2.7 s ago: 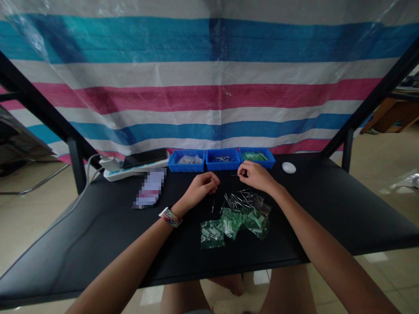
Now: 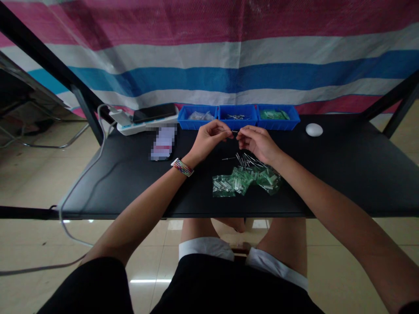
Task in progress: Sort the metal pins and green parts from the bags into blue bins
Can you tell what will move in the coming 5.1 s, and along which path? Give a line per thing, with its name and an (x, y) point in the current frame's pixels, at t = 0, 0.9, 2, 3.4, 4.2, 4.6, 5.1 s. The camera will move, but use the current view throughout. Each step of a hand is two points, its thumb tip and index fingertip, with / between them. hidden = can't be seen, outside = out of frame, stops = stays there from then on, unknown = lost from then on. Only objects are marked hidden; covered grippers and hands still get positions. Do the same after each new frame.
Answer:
thin metal pin: (234, 132) (233, 130) (231, 135) (253, 123) hidden hidden hidden
thin metal pin: (228, 159) (228, 159) (228, 159) hidden (233, 132) stops
left hand: (233, 133)/(229, 133) (230, 129)/(228, 138) (227, 129)/(224, 142) (224, 158)/(226, 157) (231, 135)/(231, 134) (224, 125)/(225, 135) (229, 130)/(225, 137)
right hand: (239, 128)/(240, 135) (236, 133)/(240, 136) (234, 135)/(239, 135) (249, 124)/(244, 126) (236, 128)/(233, 137) (236, 131)/(238, 131) (236, 132)/(239, 130)

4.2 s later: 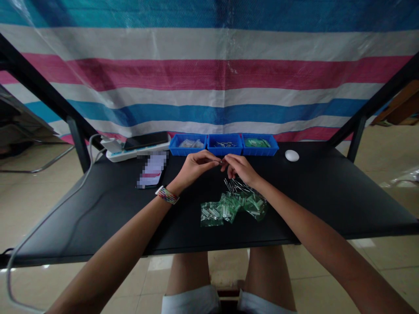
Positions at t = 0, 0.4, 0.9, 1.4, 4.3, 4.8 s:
left hand: (219, 164)/(219, 162) (213, 155)/(214, 163) (217, 159)/(214, 165) (219, 162)/(214, 162) (179, 248)/(176, 250) (223, 286)/(224, 292)
right hand: (223, 157)/(222, 165) (223, 160)/(225, 160) (223, 161)/(226, 158) (225, 160)/(229, 160) unknown

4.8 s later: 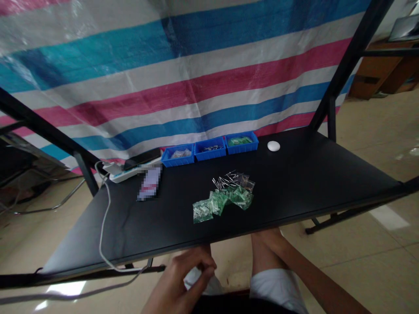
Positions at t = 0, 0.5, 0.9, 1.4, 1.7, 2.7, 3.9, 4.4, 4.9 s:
small bag of green parts: (202, 210) (198, 227) (205, 223) (222, 159) (217, 145) (216, 157) (217, 154) (214, 158) (220, 156)
left hand: (212, 268)/(214, 274) (205, 241)/(202, 226) (200, 216)/(203, 220) (221, 153)/(219, 156) (220, 149)/(215, 150) (211, 155)/(212, 162) (212, 154)/(215, 158) (207, 153)/(214, 165) (215, 158)/(217, 163)
right hand: (252, 221)/(245, 209) (249, 230)/(243, 226) (235, 281)/(243, 282) (222, 155)/(228, 156) (218, 149)/(220, 147) (223, 150)/(221, 144) (219, 156)/(221, 149) (221, 157)/(214, 157) (221, 156)/(219, 151)

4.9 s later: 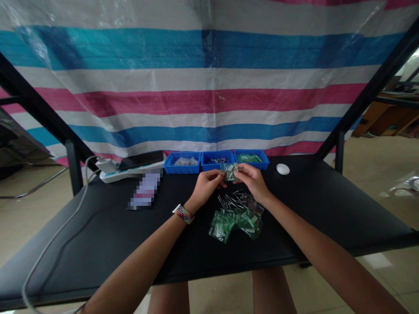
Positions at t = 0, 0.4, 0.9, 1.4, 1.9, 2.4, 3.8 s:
small bag of green parts: (230, 172) (258, 152) hidden hidden hidden hidden hidden
thin metal pin: hidden hidden hidden hidden (235, 185) (228, 176) (229, 172)
left hand: (227, 174)/(227, 179) (224, 173)/(225, 177) (227, 181)/(229, 184) (236, 191)/(236, 192) (230, 188)/(232, 188) (229, 175)/(224, 172) (225, 174)/(222, 176)
right hand: (234, 172)/(232, 167) (263, 154)/(259, 148) (252, 162)/(252, 160) (248, 164)/(245, 162) (242, 170)/(237, 171) (229, 180)/(230, 177) (235, 167)/(235, 175)

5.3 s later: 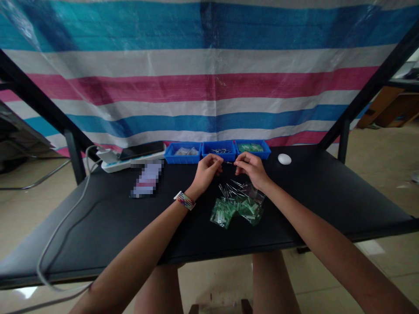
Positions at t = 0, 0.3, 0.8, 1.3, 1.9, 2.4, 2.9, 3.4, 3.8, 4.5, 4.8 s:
thin metal pin: hidden hidden hidden hidden hidden hidden hidden (234, 172) (229, 165) stops
left hand: (225, 159)/(223, 162) (223, 164)/(222, 167) (225, 172)/(228, 172) (222, 158)/(223, 171) (227, 165)/(223, 165) (225, 164)/(223, 159) (231, 183)/(234, 182) (228, 172)/(230, 174) (224, 164)/(224, 165) (225, 163)/(223, 159) (223, 159)/(225, 171)
right hand: (234, 163)/(238, 162) (232, 166)/(231, 165) (230, 169)/(229, 170) (231, 165)/(235, 161) (234, 160)/(236, 160) (234, 161)/(238, 161) (230, 145)/(229, 148) (233, 162)/(234, 168) (232, 161)/(236, 168) (231, 161)/(234, 165) (231, 164)/(233, 163)

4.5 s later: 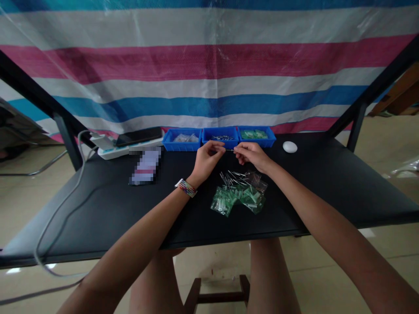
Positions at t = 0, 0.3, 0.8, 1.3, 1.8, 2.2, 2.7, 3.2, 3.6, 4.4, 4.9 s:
thin metal pin: (230, 150) (228, 151) (229, 152) (228, 153) (226, 153) (228, 153) (236, 135) hidden hidden hidden hidden
left hand: (226, 150)/(224, 146) (224, 147)/(225, 159) (229, 157)/(225, 159) (229, 156)/(223, 156) (222, 149)/(221, 156) (226, 154)/(222, 155) (225, 158)/(223, 157) (226, 157)/(225, 157) (225, 157)/(224, 158) (225, 151)/(225, 160) (223, 154)/(224, 157)
right hand: (232, 149)/(235, 153) (232, 152)/(235, 151) (232, 149)/(234, 151) (231, 150)/(233, 156) (230, 154)/(233, 153) (232, 152)/(234, 151) (239, 139)/(241, 138) (235, 153)/(235, 155) (225, 173)/(228, 172) (231, 152)/(233, 151) (233, 147)/(236, 149)

